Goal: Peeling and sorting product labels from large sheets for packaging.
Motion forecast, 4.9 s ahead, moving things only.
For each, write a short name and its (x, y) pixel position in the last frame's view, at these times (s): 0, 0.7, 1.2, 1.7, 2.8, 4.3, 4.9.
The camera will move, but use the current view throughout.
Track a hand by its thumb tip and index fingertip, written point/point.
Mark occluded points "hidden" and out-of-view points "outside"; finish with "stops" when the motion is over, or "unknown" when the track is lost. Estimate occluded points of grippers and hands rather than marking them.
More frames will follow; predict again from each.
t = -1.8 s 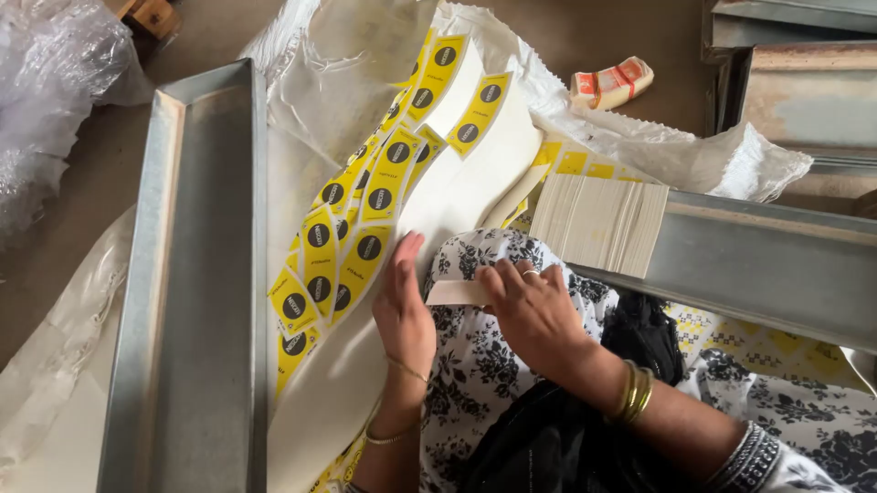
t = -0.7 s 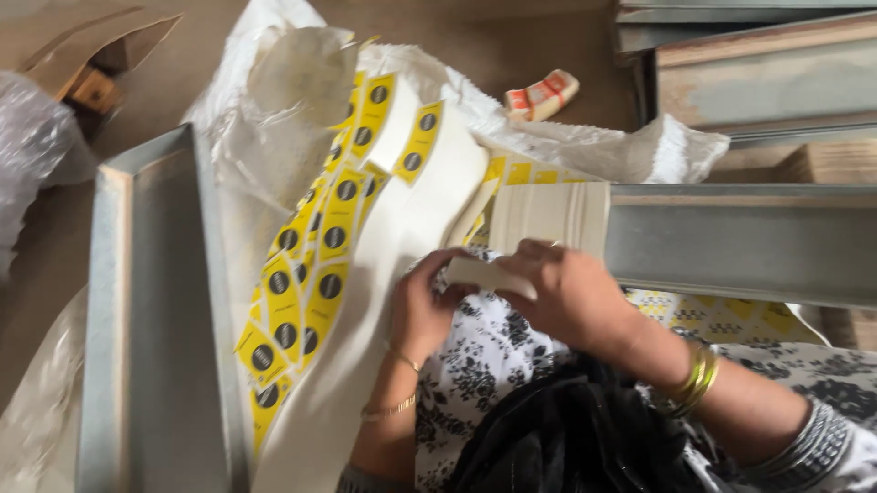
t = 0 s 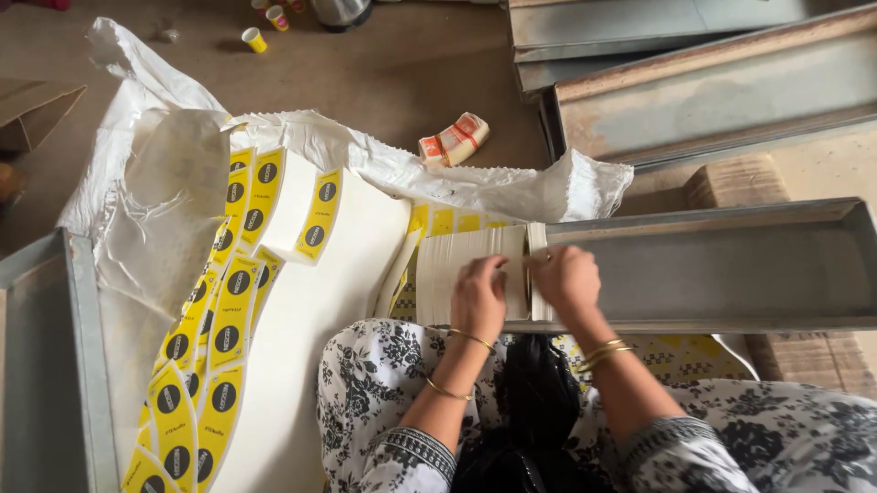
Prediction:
small stack of paper labels: (539, 271) (518, 271) (527, 271) stops
large yellow printed sheet with white back: (164, 226) (164, 226) (164, 226) (164, 226) (180, 253) stops
left hand: (503, 276)/(499, 257) (520, 320)/(498, 262) (539, 326)/(537, 269) (365, 235)/(326, 202) (289, 185)/(272, 155) (296, 191)/(282, 164) (295, 190)/(283, 163)
right hand: (525, 259)/(542, 256) (531, 250)/(534, 244) (533, 259)/(531, 245) (544, 237)/(544, 228) (319, 202)/(334, 217) (325, 199)/(341, 211) (325, 198)/(345, 213)

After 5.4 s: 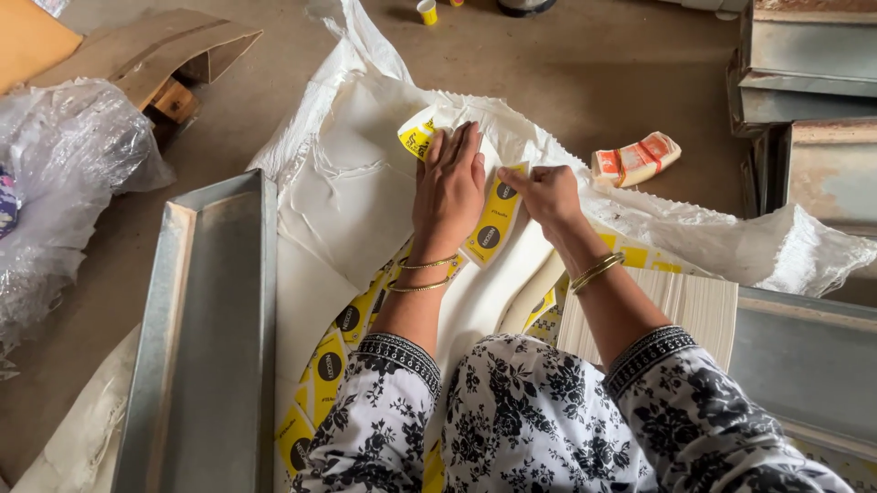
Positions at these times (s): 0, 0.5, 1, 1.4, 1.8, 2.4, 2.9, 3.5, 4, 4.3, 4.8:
large yellow printed sheet with white back: (349, 205) (347, 195) (346, 195) (346, 191) (336, 194) (350, 208) (311, 189) (293, 194) (270, 175) (296, 177) (297, 153)
left hand: (480, 159)/(474, 125) (481, 159)/(473, 124) (476, 153)/(470, 119) (479, 158)/(472, 123) (467, 189)/(462, 118) (473, 172)/(471, 175) (374, 179)/(362, 157) (396, 157)/(387, 158) (322, 148)/(315, 162) (333, 147)/(326, 155) (336, 142)/(330, 142)
right hand: (501, 171)/(512, 190) (496, 175)/(506, 181) (499, 178)/(524, 190) (497, 179)/(516, 187) (533, 175)/(541, 161) (487, 191)/(480, 180) (363, 128)/(392, 61) (303, 106)/(318, 98) (303, 117)/(321, 104) (331, 116)/(326, 111) (336, 115)/(299, 67)

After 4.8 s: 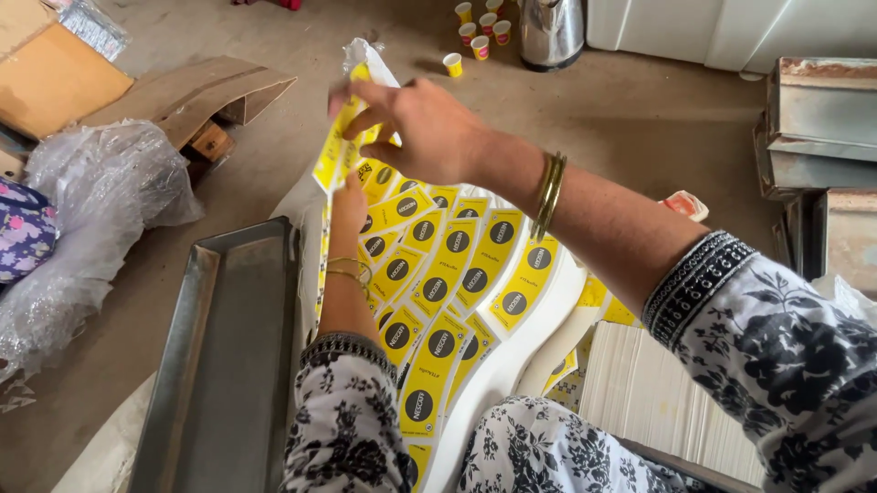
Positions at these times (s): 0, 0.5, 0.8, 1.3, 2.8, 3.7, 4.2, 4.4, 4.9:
large yellow printed sheet with white back: (323, 185) (299, 170) (346, 188) (311, 163) (311, 174) (298, 149) (285, 148) (324, 163) (318, 163)
left hand: (357, 173)/(351, 173) (364, 197)/(357, 196) (382, 157)/(381, 152) (362, 132)/(361, 170) (394, 156)/(398, 162) (376, 119)/(351, 108) (378, 150)/(360, 163) (407, 165)/(380, 134) (406, 148)/(393, 129)
right hand: (371, 155)/(339, 112) (414, 209)/(419, 169) (407, 216)/(396, 171) (402, 217)/(419, 155) (400, 211)/(425, 168) (396, 213)/(414, 167) (397, 214)/(416, 178) (397, 216)/(416, 176) (409, 197)/(421, 182)

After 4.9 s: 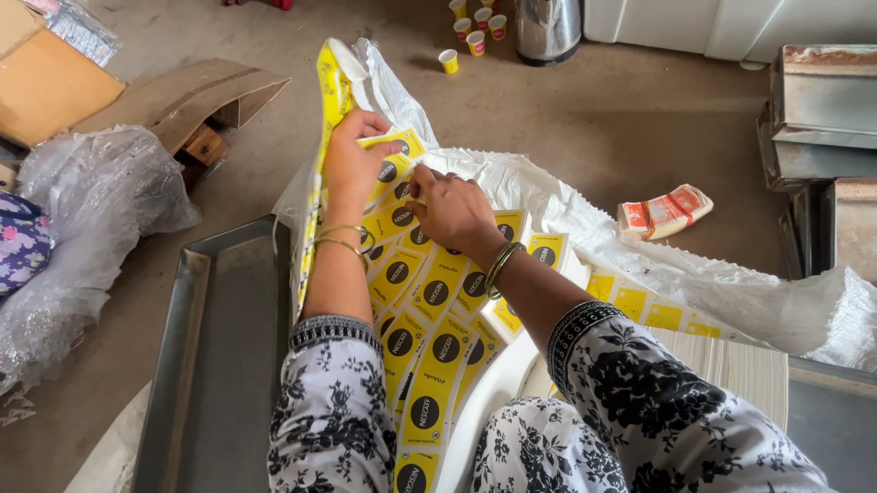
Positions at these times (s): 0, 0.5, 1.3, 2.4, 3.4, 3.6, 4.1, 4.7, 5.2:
large yellow printed sheet with white back: (315, 171) (293, 158) (310, 177) (320, 172) (321, 163) (318, 162) (316, 153) (320, 167) (315, 154)
left hand: (403, 154)/(389, 135) (370, 165)/(357, 179) (385, 118)/(377, 142) (360, 123)/(365, 132) (359, 123)/(365, 121) (357, 118)/(359, 122) (365, 120)/(356, 156) (383, 118)/(366, 135) (358, 111)/(342, 114)
right hand: (407, 205)/(419, 189) (402, 215)/(416, 178) (395, 219)/(405, 180) (399, 213)/(397, 169) (400, 211)/(397, 173) (400, 211)/(395, 173) (400, 210)/(399, 178) (401, 209)/(399, 175) (405, 206)/(402, 171)

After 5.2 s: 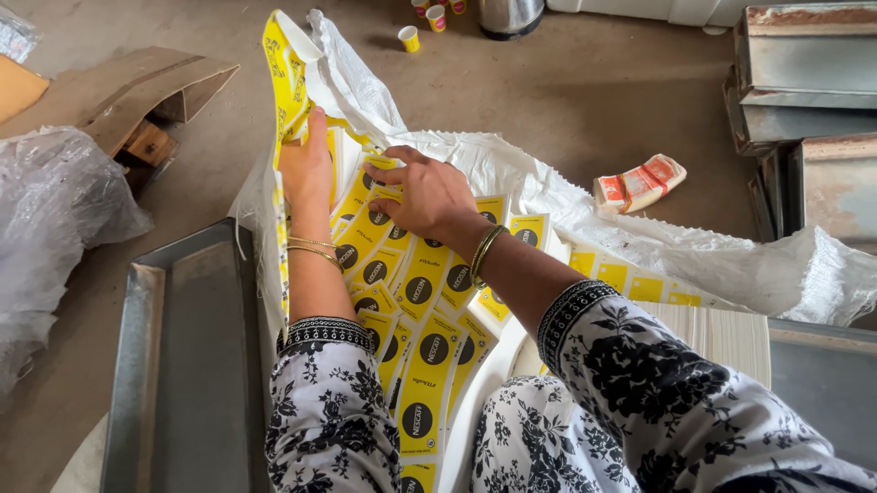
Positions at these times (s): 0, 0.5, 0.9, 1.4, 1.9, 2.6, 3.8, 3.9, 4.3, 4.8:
large yellow printed sheet with white back: (274, 157) (269, 147) (286, 171) (304, 186) (309, 197) (308, 186) (288, 174) (286, 180) (301, 195) (319, 207)
left hand: (317, 109)/(301, 112) (312, 106)/(309, 130) (327, 115)/(325, 125) (342, 144)/(337, 126) (334, 127)/(338, 123) (335, 124)/(339, 121) (309, 118)/(338, 146) (306, 123)/(339, 150) (331, 119)/(341, 120) (374, 165)/(352, 153)
right hand: (374, 207)/(368, 170) (377, 205)/(372, 168) (369, 180)/(386, 157) (367, 180)/(380, 155) (371, 177)/(384, 157) (373, 174)/(379, 160) (370, 178)/(384, 156) (368, 180)/(386, 159) (374, 184)/(391, 160) (384, 182)/(386, 149)

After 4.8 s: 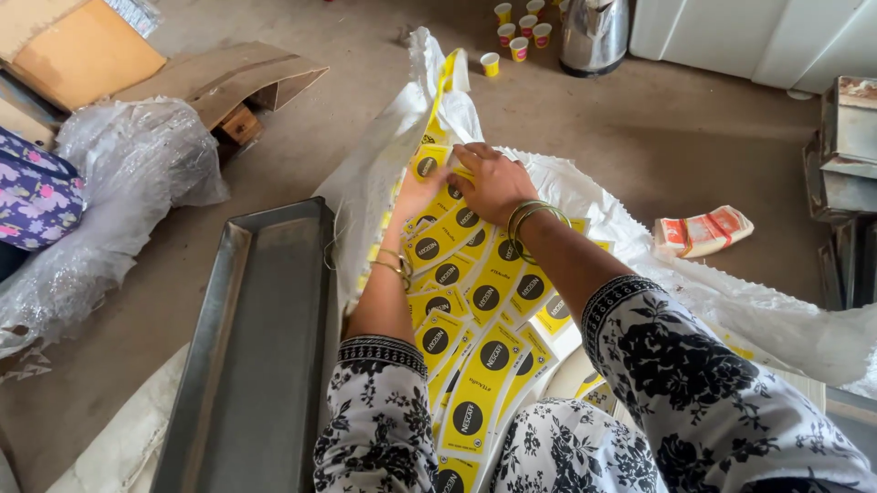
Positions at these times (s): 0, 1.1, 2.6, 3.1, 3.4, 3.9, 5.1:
large yellow printed sheet with white back: (381, 192) (381, 238) stops
left hand: (438, 162)/(420, 147) (566, 243)/(513, 212) outside outside outside outside outside
right hand: (452, 177)/(458, 147) (567, 218)/(571, 219) outside outside outside outside outside

